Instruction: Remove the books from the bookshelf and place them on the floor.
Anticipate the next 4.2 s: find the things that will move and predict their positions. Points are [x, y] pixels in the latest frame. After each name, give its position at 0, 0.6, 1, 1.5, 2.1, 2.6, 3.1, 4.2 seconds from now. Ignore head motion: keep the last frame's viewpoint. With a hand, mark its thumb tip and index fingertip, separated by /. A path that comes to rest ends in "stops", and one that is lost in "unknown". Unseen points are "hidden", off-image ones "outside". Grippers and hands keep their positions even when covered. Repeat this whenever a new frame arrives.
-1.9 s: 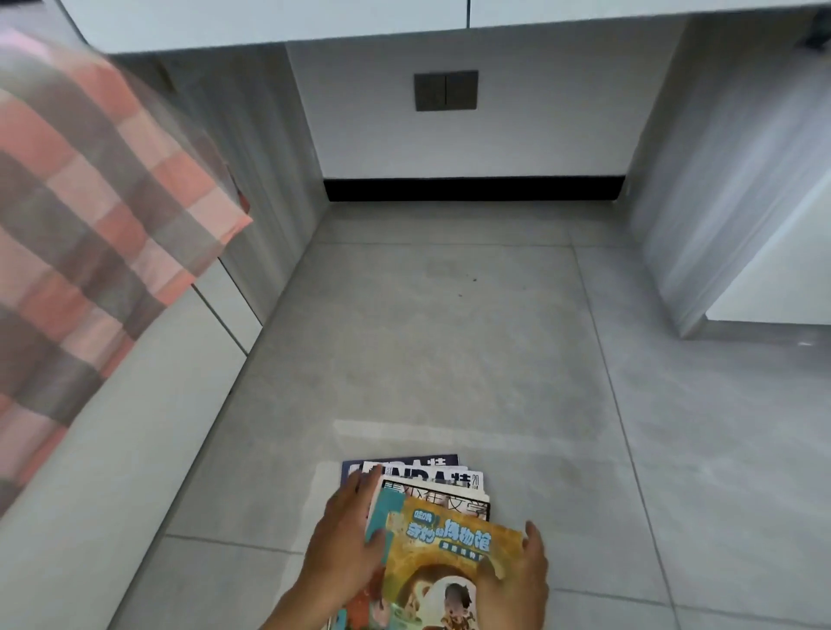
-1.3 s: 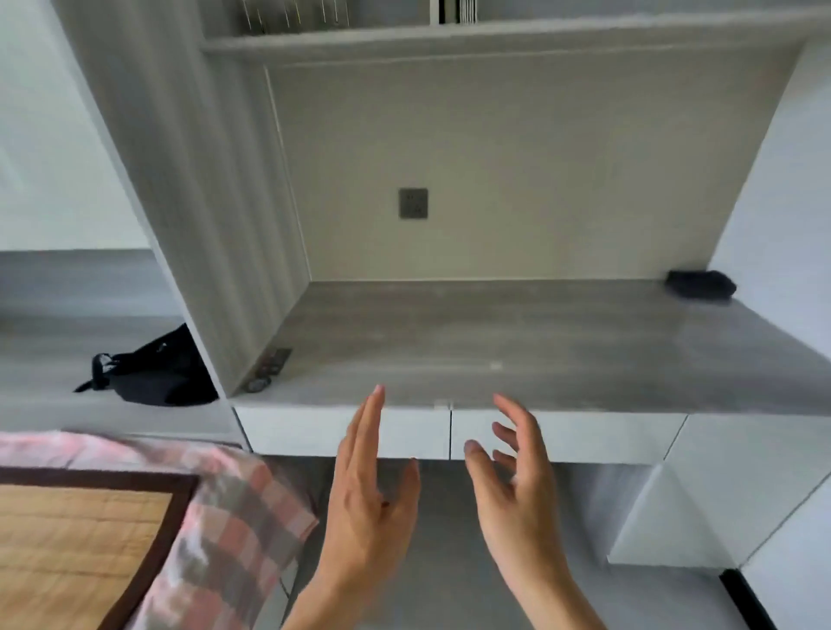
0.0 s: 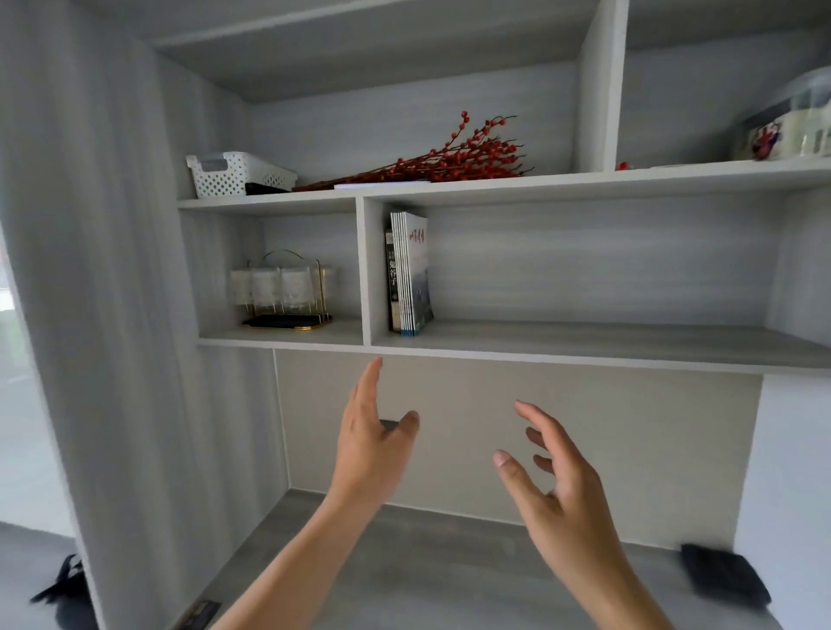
stack of magazines with white and green cover: [408, 273] [408, 274] [405, 272] [412, 277] [464, 299] [524, 465] outside outside
left hand: [411, 411]/[382, 355] [418, 318]/[403, 291] [422, 298]/[398, 295] [424, 296]/[400, 294] [438, 329]/[414, 310] [489, 423]/[486, 420] outside outside
right hand: [497, 452]/[510, 404] [466, 332]/[469, 308] [470, 331]/[478, 309] [473, 331]/[480, 310] [476, 301]/[473, 307] [549, 462]/[543, 471] outside outside

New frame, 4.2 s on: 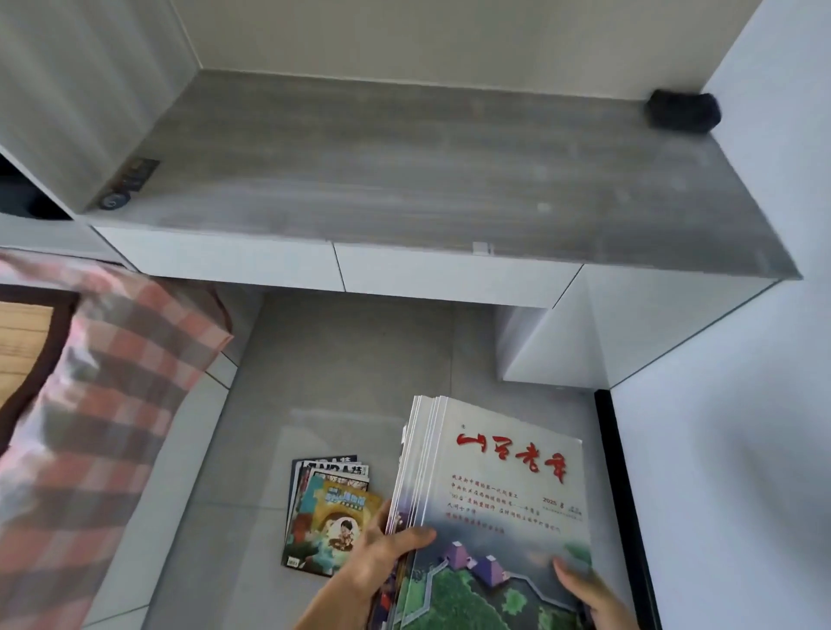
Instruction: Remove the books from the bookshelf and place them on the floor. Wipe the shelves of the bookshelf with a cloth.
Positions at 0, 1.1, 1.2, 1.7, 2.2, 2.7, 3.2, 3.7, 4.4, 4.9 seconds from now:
stack of magazines with white and green cover: [491, 526] [438, 527] [439, 527] [447, 521] [447, 521] hidden hidden hidden hidden hidden
dark gray folded cloth: [683, 112] [683, 112] [683, 112] [683, 112] [683, 112] [683, 112] [683, 112] [683, 112] [683, 112] [681, 129]
left hand: [447, 536]/[416, 504] [420, 531]/[409, 518] [420, 533]/[404, 512] [426, 489]/[421, 460] [537, 366]/[524, 280] [759, 224]/[787, 75] outside [729, 115]/[719, 64] [610, 174]/[587, 161] [611, 175]/[588, 161]
right hand: [554, 558]/[543, 506] [454, 531]/[457, 528] [458, 530]/[463, 527] [476, 492]/[492, 478] [662, 353]/[684, 304] outside outside [806, 63]/[826, 38] [666, 141]/[668, 121] [654, 141]/[661, 139]

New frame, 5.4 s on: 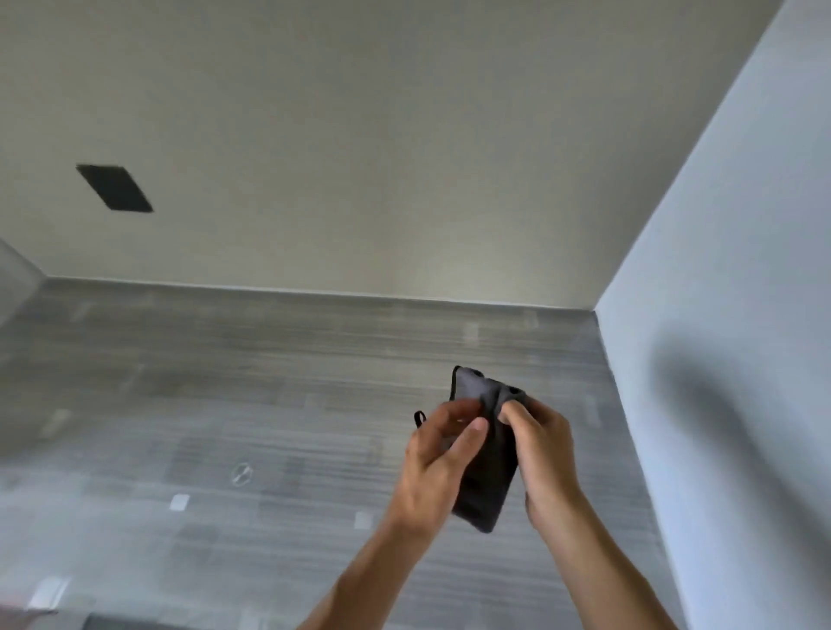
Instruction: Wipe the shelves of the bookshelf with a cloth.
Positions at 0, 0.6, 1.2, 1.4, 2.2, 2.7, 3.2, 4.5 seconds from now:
dark gray folded cloth: [483, 448] hidden outside outside outside outside outside outside

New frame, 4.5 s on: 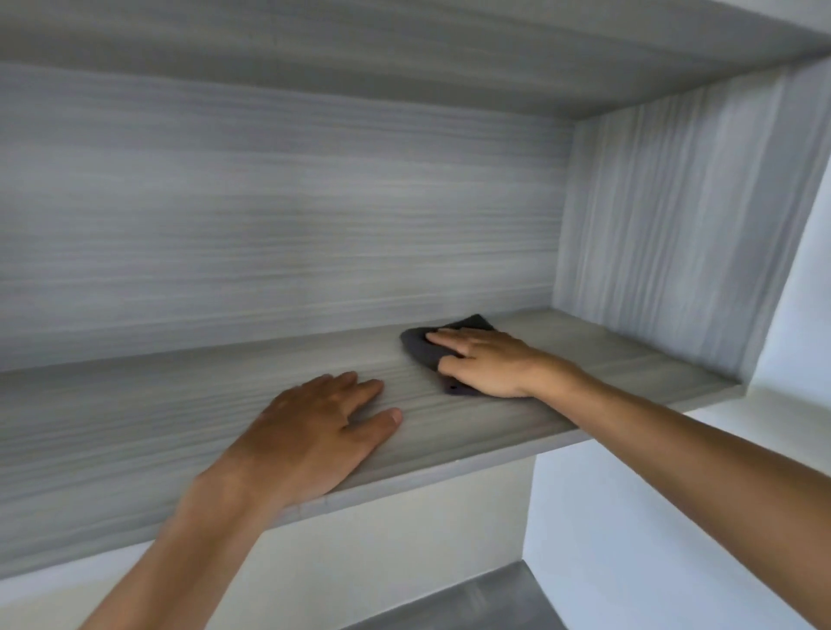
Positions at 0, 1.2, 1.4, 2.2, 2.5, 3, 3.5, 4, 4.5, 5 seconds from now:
dark gray folded cloth: [454, 351] [556, 330] [482, 372] [590, 398] [587, 401] [575, 394] [412, 398] [468, 335] [497, 323] [451, 357]
left hand: [404, 398]/[394, 360] [401, 402]/[391, 366] [399, 402]/[389, 368] [400, 406]/[390, 373] [400, 406]/[397, 382] [367, 403]/[363, 376] [333, 448]/[359, 391] [331, 449]/[358, 392] [329, 447]/[362, 386] [289, 398]/[287, 398]
right hand: [445, 361]/[432, 333] [515, 338]/[516, 316] [467, 378]/[452, 343] [604, 392]/[594, 379] [566, 393]/[555, 385] [570, 382]/[554, 373] [390, 412]/[380, 378] [417, 341]/[433, 318] [457, 325]/[471, 307] [447, 364]/[439, 335]

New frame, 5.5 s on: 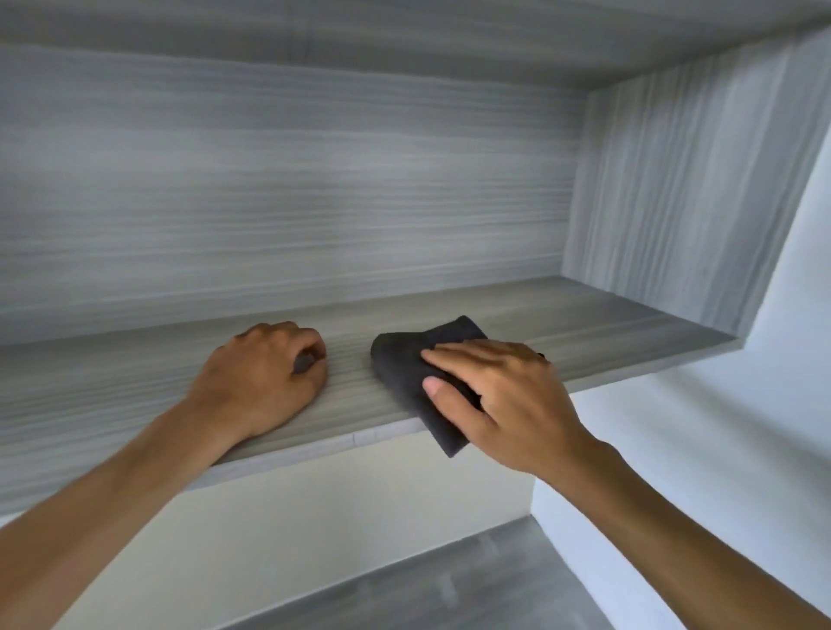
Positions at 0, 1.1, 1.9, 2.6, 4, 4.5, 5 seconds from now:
dark gray folded cloth: [439, 378] [484, 352] [332, 383] [311, 345] [463, 375] [254, 437] [277, 424]
left hand: [328, 357]/[328, 358] [256, 383]/[276, 358] [250, 389]/[264, 356] [252, 383]/[260, 350] [217, 373]/[213, 382] [183, 387]/[211, 371] [159, 394]/[161, 384]
right hand: [427, 376]/[423, 353] [424, 355]/[438, 322] [306, 401]/[310, 349] [296, 353]/[292, 328] [458, 363]/[461, 362] [240, 431]/[269, 410] [188, 457]/[251, 377]

